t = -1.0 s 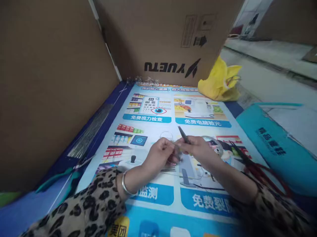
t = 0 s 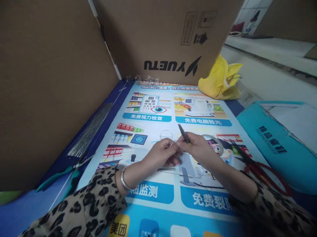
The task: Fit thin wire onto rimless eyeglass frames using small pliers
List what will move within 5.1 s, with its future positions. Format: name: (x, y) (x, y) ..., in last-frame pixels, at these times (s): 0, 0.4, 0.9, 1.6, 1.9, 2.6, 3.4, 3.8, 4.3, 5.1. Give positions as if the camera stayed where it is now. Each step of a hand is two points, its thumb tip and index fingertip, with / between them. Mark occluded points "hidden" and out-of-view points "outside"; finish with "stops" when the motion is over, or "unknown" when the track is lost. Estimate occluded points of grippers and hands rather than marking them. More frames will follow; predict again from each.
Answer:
small dark needle-nose pliers: (184, 134) (186, 133) (184, 135) (179, 139) stops
left hand: (181, 144)/(177, 150) (180, 146)/(179, 154) (177, 144)/(175, 150) (170, 135)/(170, 139) (170, 136)/(170, 140) stops
right hand: (178, 142)/(179, 144) (178, 141)/(180, 141) (178, 140)/(179, 143) (184, 140)/(187, 142) (185, 139)/(187, 142) (185, 140)/(186, 142) stops

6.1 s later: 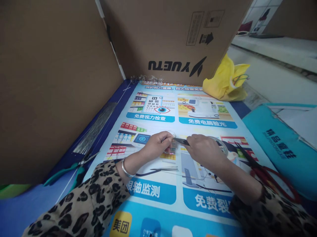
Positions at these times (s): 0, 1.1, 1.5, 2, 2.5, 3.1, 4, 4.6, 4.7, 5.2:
small dark needle-nose pliers: (183, 142) (182, 141) (182, 142) (185, 146) (194, 151) (182, 160) (185, 149) (182, 158) (182, 158) (186, 159)
left hand: (173, 139)/(172, 142) (172, 140)/(170, 144) (172, 141)/(171, 145) (173, 139)/(171, 146) (168, 132)/(165, 138) (167, 140)/(166, 133) (167, 164)/(168, 166) (171, 169)/(167, 173) (171, 169)/(168, 173) (178, 172)/(173, 176)
right hand: (184, 145)/(190, 145) (186, 143)/(190, 144) (185, 145)/(189, 146) (180, 148)/(191, 155) (197, 155)/(200, 152) (193, 157)/(192, 160) (186, 152)/(187, 153) (183, 163)/(186, 167) (184, 163)/(187, 168) (189, 166)/(192, 169)

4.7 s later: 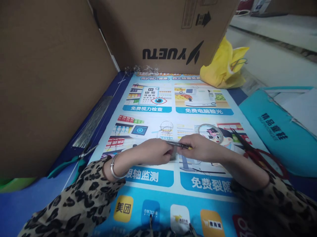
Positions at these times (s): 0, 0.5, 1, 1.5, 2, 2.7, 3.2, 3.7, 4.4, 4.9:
small dark needle-nose pliers: (179, 145) (183, 146) (184, 135) (180, 132) (182, 125) (186, 114) (185, 116) (186, 116) (183, 120) (179, 126)
thin wire eyeglass frame: (165, 130) (165, 130) (165, 130) (165, 130) (168, 129) (170, 123) (170, 124) (171, 125) (164, 121) (165, 124)
short thin wire strand: hidden hidden hidden (175, 135) (174, 132) (174, 123) (174, 125) (174, 125) (169, 120) hidden
left hand: (169, 156)/(165, 160) (175, 158)/(171, 162) (170, 147)/(169, 147) (168, 139)/(170, 137) (167, 130)/(170, 132) (174, 117)/(172, 119) (173, 117)/(173, 119) (174, 119)/(172, 122) (165, 112)/(164, 117) (167, 114)/(167, 120)
right hand: (180, 150)/(184, 154) (185, 152)/(189, 155) (185, 139)/(189, 143) (181, 136)/(185, 141) (179, 133)/(179, 134) (176, 123)/(178, 123) (175, 125)/(177, 125) (176, 124)/(178, 125) (187, 121)/(188, 121) (186, 123)/(186, 122)

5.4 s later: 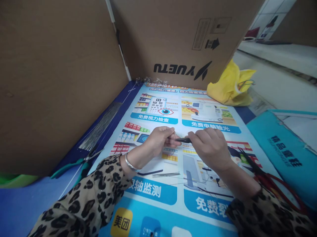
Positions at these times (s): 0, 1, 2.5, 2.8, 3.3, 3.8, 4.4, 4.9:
small dark needle-nose pliers: (185, 140) (185, 140) (181, 142) (180, 144) (180, 144) (179, 144) (184, 148) (188, 140)
thin wire eyeglass frame: (173, 138) (173, 138) (173, 141) (173, 142) (173, 142) (173, 141) (179, 143) (174, 139)
left hand: (176, 128)/(174, 135) (176, 128)/(175, 134) (177, 131)/(177, 137) (178, 133)/(177, 137) (179, 134)/(178, 138) (177, 131)/(176, 137) (181, 139)/(182, 142) (178, 134)/(178, 136)
right hand: (192, 138)/(191, 136) (192, 138)/(190, 136) (190, 140)/(188, 138) (188, 140)/(186, 139) (188, 140)/(186, 139) (188, 141)/(187, 141) (185, 151)/(189, 152) (189, 143)/(193, 146)

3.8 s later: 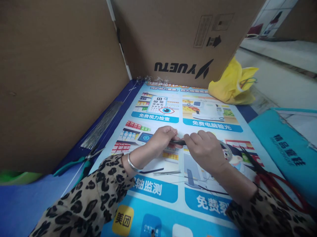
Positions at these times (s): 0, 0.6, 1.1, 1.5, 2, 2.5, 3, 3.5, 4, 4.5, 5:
small dark needle-nose pliers: (180, 142) (185, 146) (189, 139) (189, 139) (190, 137) (189, 138) (190, 136) stops
left hand: (178, 130)/(177, 136) (182, 137)/(183, 140) (179, 132)/(179, 135) (179, 133)/(178, 136) (172, 140)/(169, 141) (169, 138)/(169, 141) (168, 138)/(169, 139) (172, 134)/(170, 132) (173, 140)/(171, 135) (175, 140)/(173, 141) (176, 142)/(174, 144)
right hand: (189, 140)/(188, 140) (186, 149)/(189, 151) (190, 142)/(194, 144) (189, 142)/(194, 144) (192, 140)/(196, 142) (189, 140)/(195, 143) (190, 138)/(195, 141) (193, 136)/(196, 138) (198, 135)/(197, 134) (195, 136)/(195, 137) (195, 136)/(195, 136)

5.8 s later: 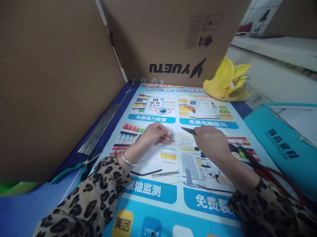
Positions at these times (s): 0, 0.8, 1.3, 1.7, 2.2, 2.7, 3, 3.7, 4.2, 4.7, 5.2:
small dark needle-nose pliers: (190, 131) (188, 132) (189, 132) (188, 133) (188, 134) (188, 132) (185, 135) stops
thin wire eyeglass frame: (170, 134) (170, 135) (173, 138) (173, 140) (173, 140) (172, 139) (172, 137) (172, 140) stops
left hand: (168, 130)/(166, 132) (170, 134)/(167, 135) (174, 134)/(173, 136) (175, 133)/(175, 138) (175, 136)/(175, 139) (172, 133)/(172, 136) (173, 131)/(171, 135) (174, 134)/(173, 138) stops
right hand: (197, 133)/(198, 135) (197, 134)/(196, 136) (194, 134)/(195, 135) (192, 135)/(193, 136) (191, 135)/(193, 137) (192, 135)/(193, 136) (188, 137)/(190, 139) (193, 136)/(191, 137) stops

